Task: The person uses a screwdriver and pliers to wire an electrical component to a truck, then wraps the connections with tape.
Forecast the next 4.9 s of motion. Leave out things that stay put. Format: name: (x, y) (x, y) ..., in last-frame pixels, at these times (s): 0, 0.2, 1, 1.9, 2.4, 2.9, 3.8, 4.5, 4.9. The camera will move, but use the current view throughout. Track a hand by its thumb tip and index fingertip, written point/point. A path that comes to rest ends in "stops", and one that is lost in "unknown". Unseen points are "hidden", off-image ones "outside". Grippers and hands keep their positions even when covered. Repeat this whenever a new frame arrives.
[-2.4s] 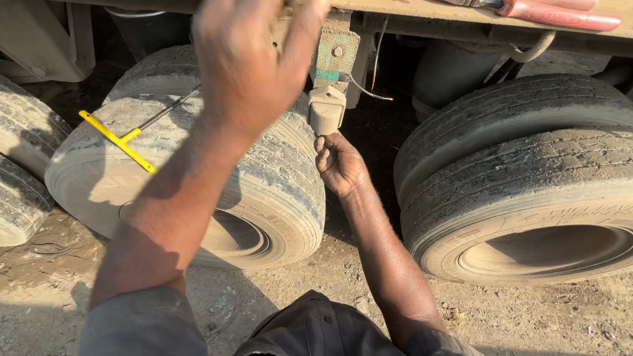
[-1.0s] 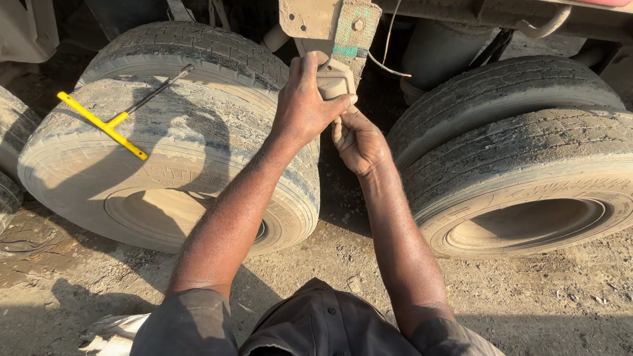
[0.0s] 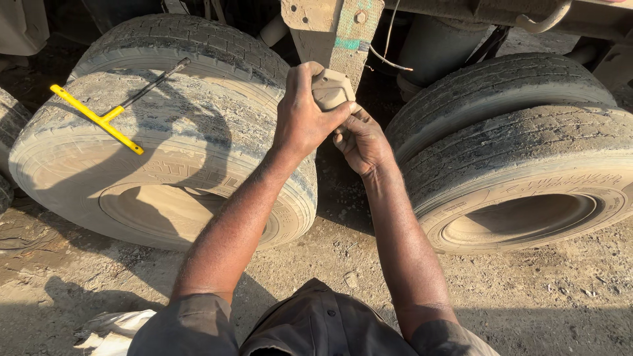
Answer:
old dusty marker light: (332, 91) (326, 112) (248, 201) (248, 282) (275, 283) (316, 275) hidden hidden hidden
white woven sack: (114, 332) (114, 332) (114, 332) (114, 332) (114, 332) (114, 332) (114, 332) (114, 332) (177, 291)
left hand: (352, 104)/(321, 66) (346, 127)/(315, 94) (270, 205)/(242, 190) (260, 282)/(235, 276) (280, 275)/(265, 279) (286, 255)/(275, 262) (259, 302)/(243, 301) (210, 326)/(215, 328) (173, 298)/(172, 307)
right hand: (344, 109)/(340, 103) (334, 128)/(332, 110) (314, 195)/(313, 181) outside (404, 77)/(439, 31) (440, 159)/(484, 120) (266, 266)/(261, 274) (258, 283)/(258, 281) (228, 277)/(225, 276)

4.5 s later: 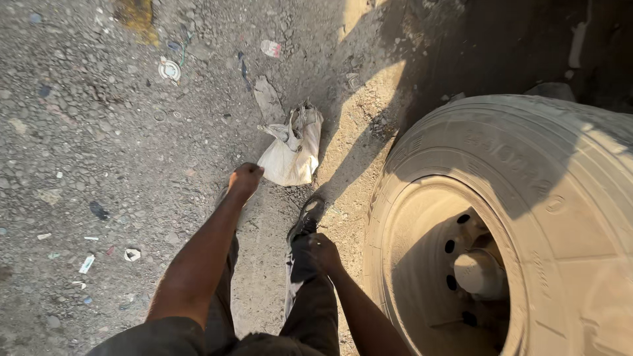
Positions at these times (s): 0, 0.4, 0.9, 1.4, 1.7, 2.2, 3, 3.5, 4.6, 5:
white woven sack: (293, 146) (308, 123) (311, 177) (324, 193) (319, 206) (328, 196) (344, 200) (335, 186) (364, 191) (367, 202)
left hand: (263, 168)/(258, 169) (301, 120)/(289, 116) (281, 191)/(281, 185) (314, 206)/(308, 211) (310, 219)/(308, 217) (311, 230)/(310, 222) (315, 221)/(315, 212) (305, 200)/(303, 190) (331, 207)/(333, 200) (329, 212)/(332, 205)
right hand: (306, 239)/(307, 234) (320, 203)/(320, 194) (323, 226)/(323, 216) (330, 212)/(329, 201) (332, 243)/(333, 236) (317, 221)/(324, 217) (301, 186)/(309, 180) (305, 185)/(314, 185) (317, 167)/(325, 164) (328, 174)/(339, 170)

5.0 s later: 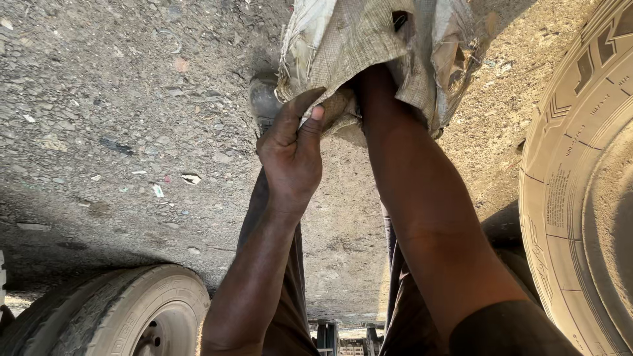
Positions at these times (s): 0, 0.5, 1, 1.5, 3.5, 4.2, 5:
white woven sack: (374, 54) (374, 82) (379, 90) hidden hidden hidden hidden
green and white marker light: hidden hidden hidden (411, 151) hidden outside outside
red marker light: hidden (382, 111) (388, 146) (399, 214) hidden hidden hidden
left hand: (321, 112)/(321, 94) (346, 133)/(346, 114) (337, 138)/(339, 118) (395, 190)/(381, 114) unknown
right hand: (320, 33)/(337, 16) (395, 85)/(414, 74) (363, 70)/(376, 58) (397, 189)/(403, 153) unknown

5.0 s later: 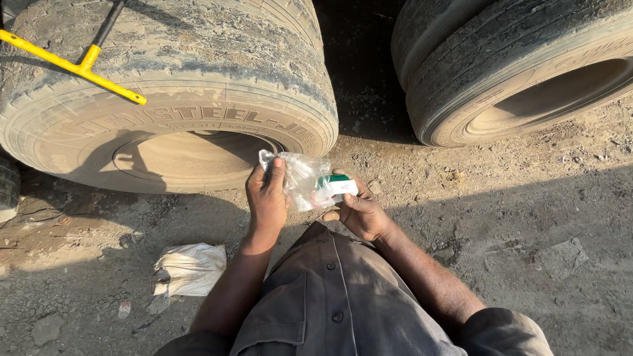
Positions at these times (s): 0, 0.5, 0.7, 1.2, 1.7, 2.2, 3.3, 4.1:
green and white marker light: (337, 186) (343, 184) (339, 187) (349, 169) (368, 166) (368, 162) (340, 149) (357, 169)
clear plastic wrapper: (297, 181) (217, 267) (183, 303) stops
pliers with pink handles: outside outside outside outside outside outside (496, 59) (384, 128)
left hand: (278, 165)/(285, 174) (298, 194)/(294, 188) (329, 187)/(323, 174) (334, 173)/(328, 157) (365, 152)/(362, 138) (359, 142)/(359, 137) (336, 139)/(331, 138) (364, 161)/(359, 158)
right hand: (347, 194)/(334, 177) (349, 183)/(349, 176) (341, 188)/(349, 179) (350, 171)/(356, 168) (367, 165)/(365, 163) (395, 134)/(391, 119) (478, 95)/(461, 104) (370, 161)/(367, 155)

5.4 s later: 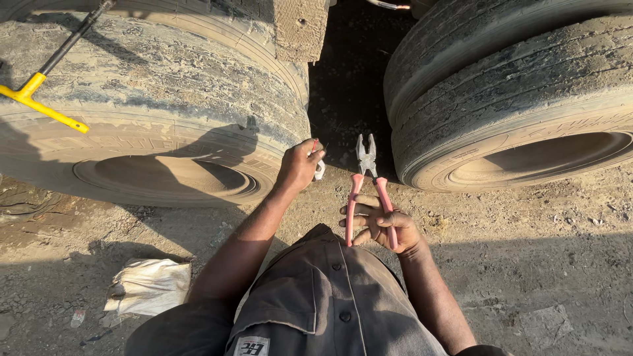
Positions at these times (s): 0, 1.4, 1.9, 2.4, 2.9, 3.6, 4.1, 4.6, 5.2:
green and white marker light: (318, 168) (342, 177) (347, 174) (338, 190) (341, 186) (349, 175) (322, 200) (334, 158) (356, 90)
pliers with pink handles: (368, 183) (365, 172) (381, 171) (367, 171) (363, 171) (389, 167) (488, 45) outside outside
left hand: (324, 150)/(325, 150) (344, 158)/(341, 163) (342, 163)/(348, 157) (344, 164)/(345, 165) (344, 164)/(345, 167) (338, 163)/(342, 167) (325, 185)/(329, 179) (327, 146)/(330, 135) (349, 65)/(352, 47)
right hand: (379, 221)/(352, 198) (377, 206)/(367, 199) (390, 205)/(373, 196) (387, 202)/(376, 172) (383, 194)/(377, 176) (397, 203)/(383, 193) outside unknown

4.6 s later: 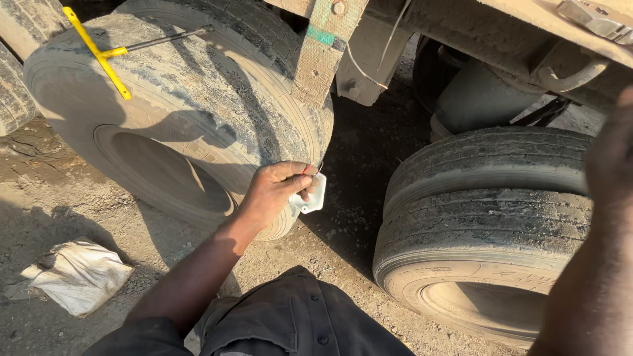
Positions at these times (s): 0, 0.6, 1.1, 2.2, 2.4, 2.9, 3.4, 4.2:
green and white marker light: (310, 194) (339, 142) (353, 141) (354, 126) (352, 125) (342, 126) (342, 134) (335, 130)
left hand: (307, 181)/(313, 175) (339, 122)/(346, 113) (357, 99)/(360, 102) (355, 91)/(359, 83) (355, 85)/(358, 87) (349, 91)/(352, 90) (353, 94)/(353, 96) (346, 91)/(348, 91)

